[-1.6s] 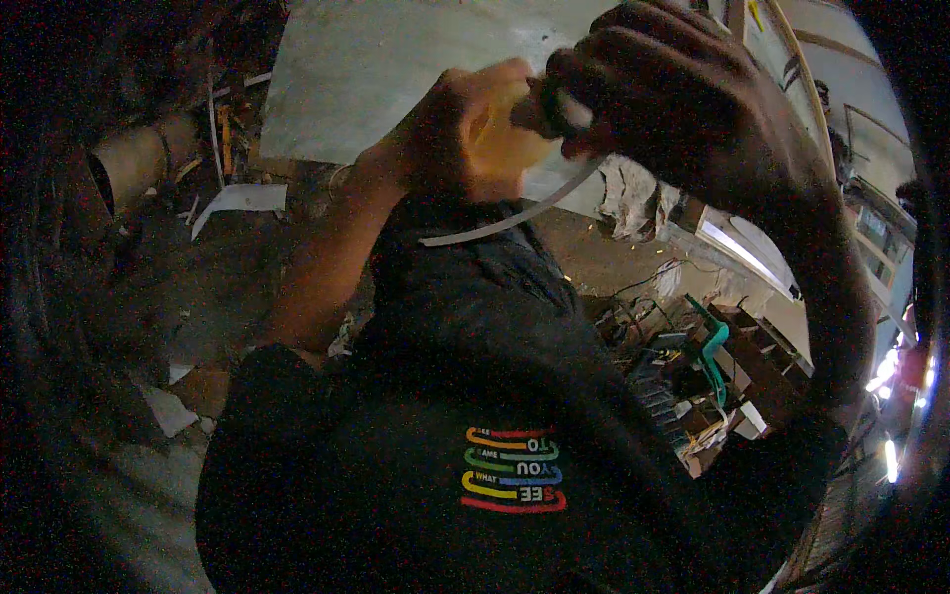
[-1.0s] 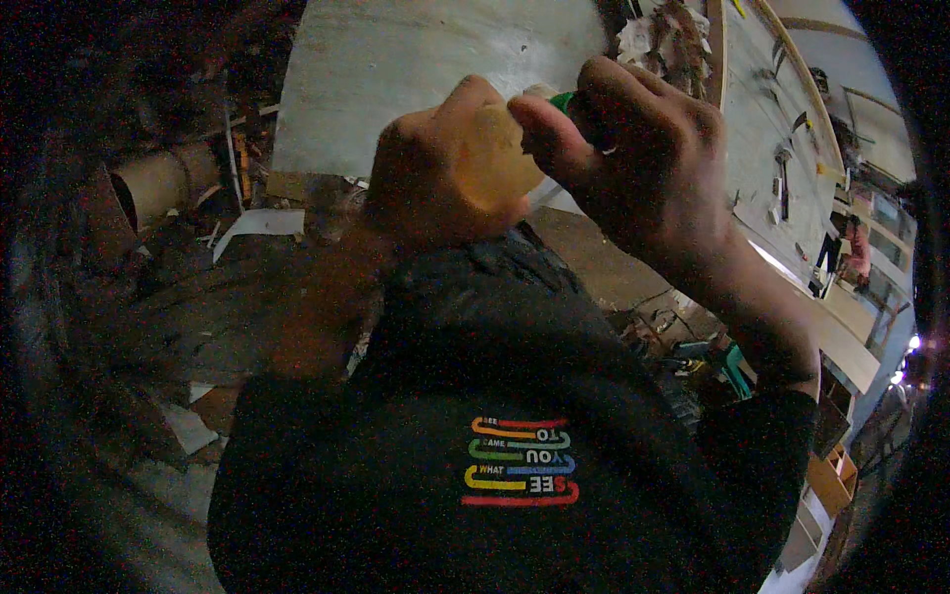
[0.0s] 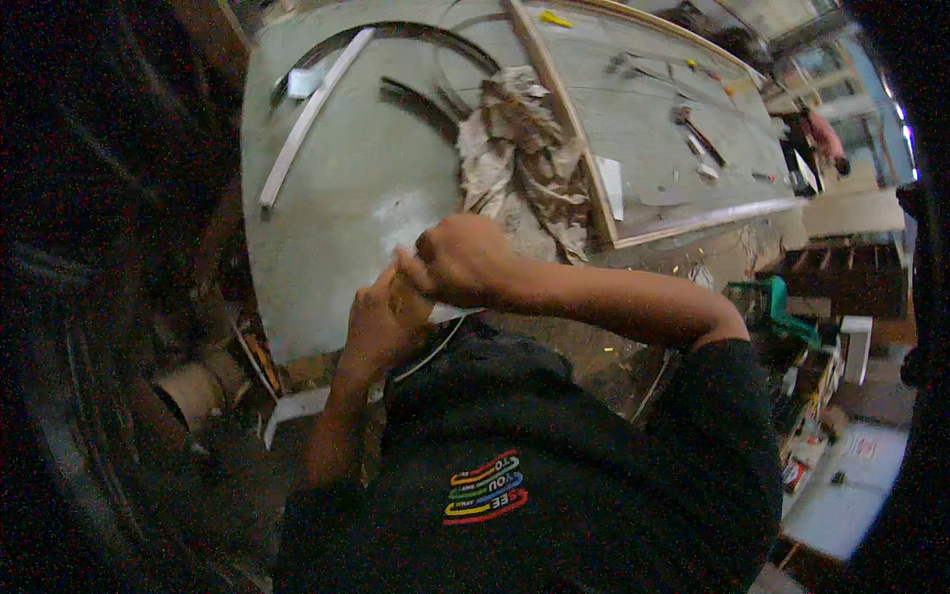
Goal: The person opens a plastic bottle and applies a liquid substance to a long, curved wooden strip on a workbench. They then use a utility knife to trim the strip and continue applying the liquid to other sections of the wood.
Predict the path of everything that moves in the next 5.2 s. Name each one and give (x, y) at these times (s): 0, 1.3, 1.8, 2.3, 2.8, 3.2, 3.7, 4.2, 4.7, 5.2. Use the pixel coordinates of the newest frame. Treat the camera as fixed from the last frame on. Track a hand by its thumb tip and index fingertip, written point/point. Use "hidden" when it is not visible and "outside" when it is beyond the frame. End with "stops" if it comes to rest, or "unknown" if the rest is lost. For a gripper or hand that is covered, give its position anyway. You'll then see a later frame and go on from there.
plastic bottle of amber liquid with green cap: (410, 297) (439, 293) (437, 330) (427, 290) (399, 284) (423, 318) (423, 360) (403, 323) (439, 352) (429, 333)
left hand: (431, 307)/(409, 272) (453, 294)/(428, 259) (467, 344)/(460, 296) (429, 313)/(420, 269) (418, 299)/(405, 256) (437, 343)/(434, 286) (432, 390)/(460, 340) (429, 343)/(412, 292) (429, 418)/(437, 360) (450, 326)/(431, 294)
right hand: (407, 265)/(441, 269) (444, 270)/(491, 263) (457, 318)/(455, 280) (456, 228)/(485, 237) (444, 254)/(452, 250) (450, 291)/(463, 248) (444, 353)/(429, 320) (431, 319)/(453, 262) (435, 413)/(456, 379) (404, 293)/(418, 319)

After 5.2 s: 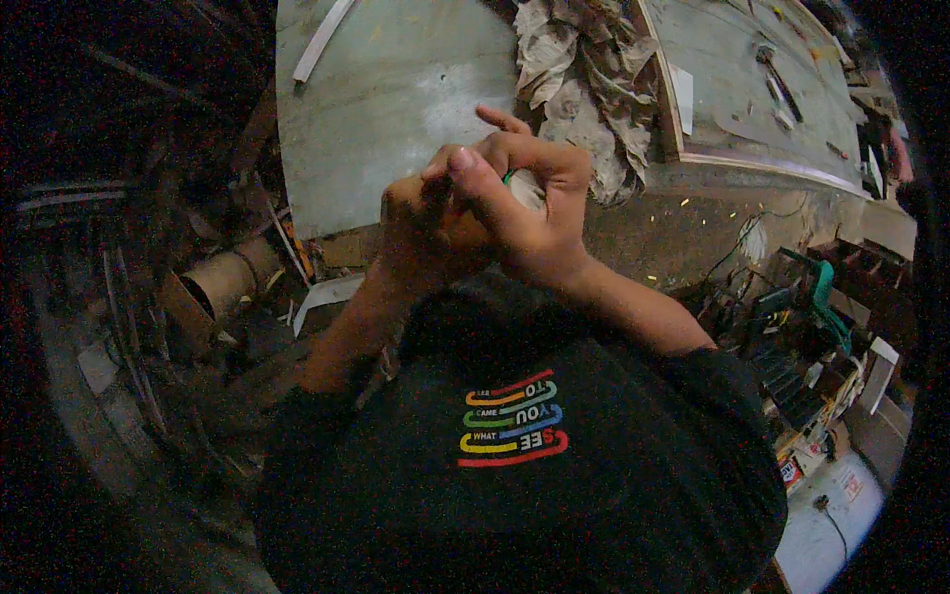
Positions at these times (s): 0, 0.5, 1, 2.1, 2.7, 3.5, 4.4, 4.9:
plastic bottle of amber liquid with green cap: (478, 220) (478, 248) (485, 219) (546, 231) (735, 342) (793, 247) (903, 256) (910, 262)
left hand: (504, 217)/(485, 176) (464, 297)/(467, 246) (509, 221)/(500, 194) (547, 254)/(550, 198) (721, 382)/(741, 351) (816, 277)/(814, 249) (761, 161)/(742, 125) (761, 155)/(740, 129)
right hand: (451, 162)/(465, 197) (436, 286)/(466, 271) (458, 161)/(457, 175) (598, 261)/(633, 248) (769, 354)/(783, 352) (793, 247)/(780, 243) (916, 269)/(918, 261) unknown

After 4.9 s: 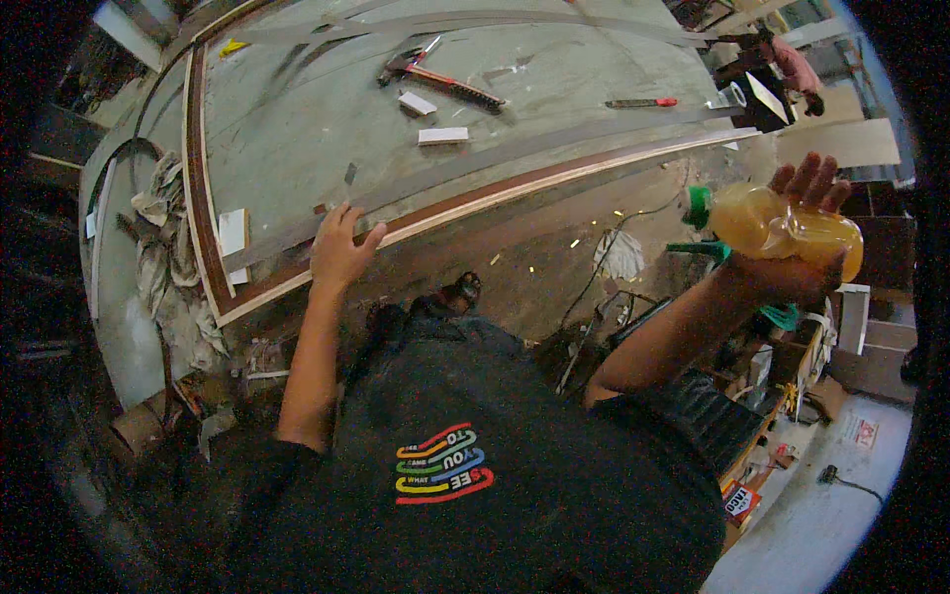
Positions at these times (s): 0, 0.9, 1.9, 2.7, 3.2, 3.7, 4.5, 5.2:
plastic bottle of amber liquid with green cap: (775, 230) (664, 188) (794, 220) (812, 272) (797, 316) (767, 351) (759, 376) (820, 315)
clear plastic cup: (726, 98) (726, 98) (726, 98) (683, 82) (768, 80) (826, 261) (815, 331) hidden
long dark wood veneer strip: (502, 153) (502, 153) (564, 142) (652, 110) stops
left hand: (380, 229)/(355, 210) (554, 227)/(541, 179) (530, 156)/(534, 143) (681, 79)/(700, 70) (768, 90)/(776, 79) (830, 266)/(841, 258) (816, 338)/(827, 330) (782, 245)/(783, 241)
right hand: (845, 266)/(845, 191) (670, 162)/(691, 142) (814, 220)/(813, 214) (818, 272)/(818, 275) (806, 320)/(801, 327) (772, 358)/(767, 360) (761, 380)/(756, 380) (827, 321)/(825, 310)

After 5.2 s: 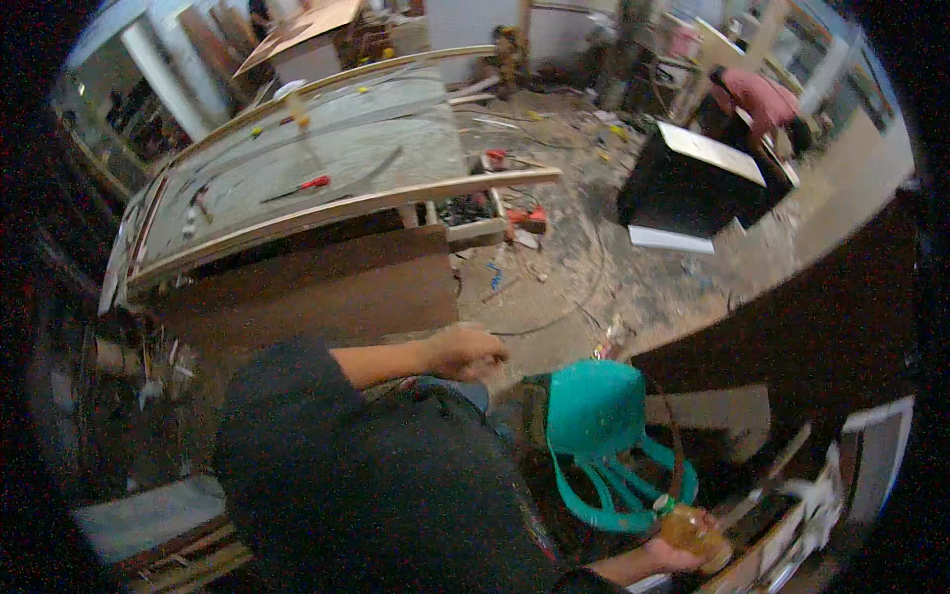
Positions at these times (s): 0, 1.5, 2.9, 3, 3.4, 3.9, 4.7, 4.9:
plastic bottle of amber liquid with green cap: (693, 535) (404, 126) (410, 128) (409, 127) (406, 126) stops
long dark wood veneer strip: (252, 226) (259, 173) (294, 167) stops
left hand: (493, 367)/(501, 360) (323, 214)/(330, 192) (337, 192)/(349, 179) (337, 193)/(349, 179) (336, 194)/(349, 180) stops
right hand: (715, 548)/(717, 523) (410, 104)/(424, 103) (416, 100)/(415, 109) (416, 100)/(415, 108) (411, 101)/(410, 109) (401, 107)/(404, 115) (397, 91)/(401, 87) (400, 94)/(406, 88)

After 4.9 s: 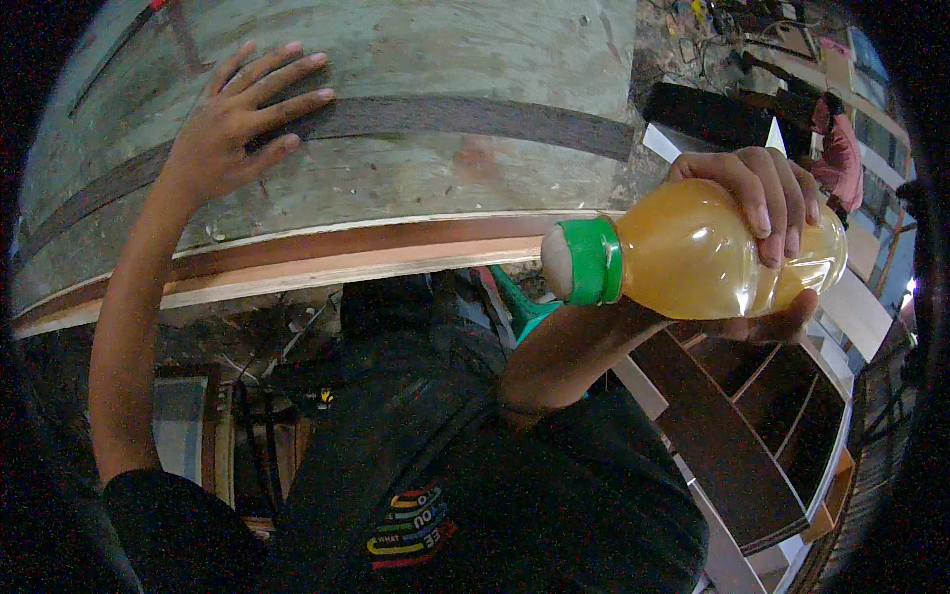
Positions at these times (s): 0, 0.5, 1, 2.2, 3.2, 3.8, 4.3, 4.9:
plastic bottle of amber liquid with green cap: (710, 251) (698, 233) (551, 144) (546, 158) (619, 154) (699, 199) (475, 234) (510, 160)
long dark wood veneer strip: (161, 160) (161, 159) (166, 156) (166, 160) (166, 160) (171, 167) (133, 207) (136, 196)
right hand: (799, 319)/(812, 220) (789, 266)/(779, 192) (519, 106)/(597, 83) (505, 140)/(590, 101) (562, 138)/(611, 110) (764, 218)/(743, 177) (382, 190)/(532, 130) (493, 113)/(576, 141)

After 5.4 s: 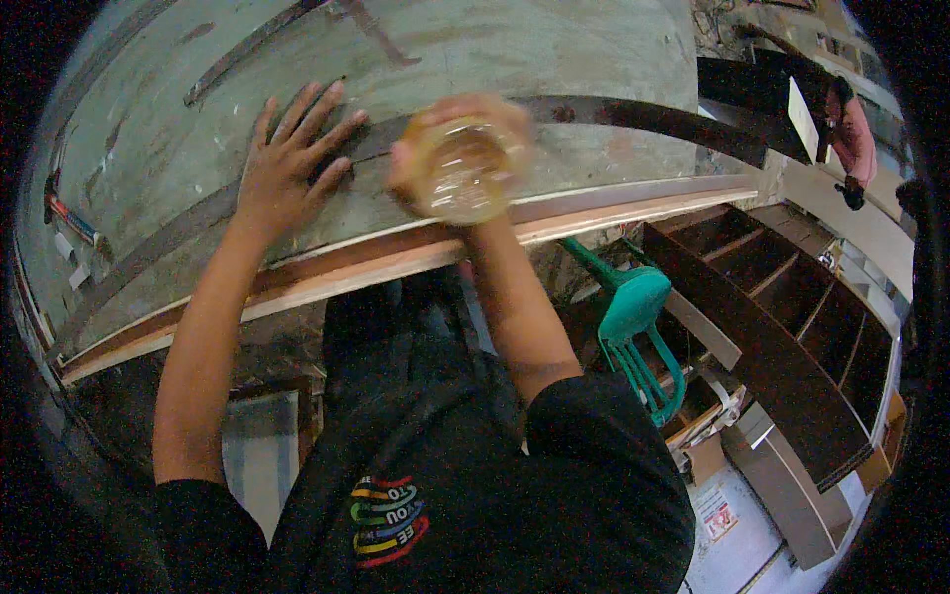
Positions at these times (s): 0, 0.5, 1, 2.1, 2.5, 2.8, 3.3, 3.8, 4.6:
plastic bottle of amber liquid with green cap: (463, 166) (529, 164) (456, 176) (506, 155) (580, 137) (287, 180) (520, 130) (473, 153) (340, 174)
long dark wood veneer strip: (319, 153) (335, 149) (346, 149) (343, 152) (277, 172) (246, 183) (255, 188) (247, 194) (222, 202)
left hand: (342, 158)/(361, 114) (340, 158)/(357, 114) (340, 158)/(357, 115) (337, 164)/(350, 115) (215, 215)/(229, 178) (186, 231)/(197, 200) (188, 238)/(198, 207) (186, 245)/(194, 213) (145, 264)/(149, 236)
right hand: (444, 152)/(471, 107) (465, 139)/(492, 102) (436, 141)/(463, 110) (465, 122)/(489, 105) (551, 101)/(579, 106) (256, 165)/(285, 146) (507, 88)/(531, 99) (395, 122)/(413, 120) (288, 150)/(320, 139)

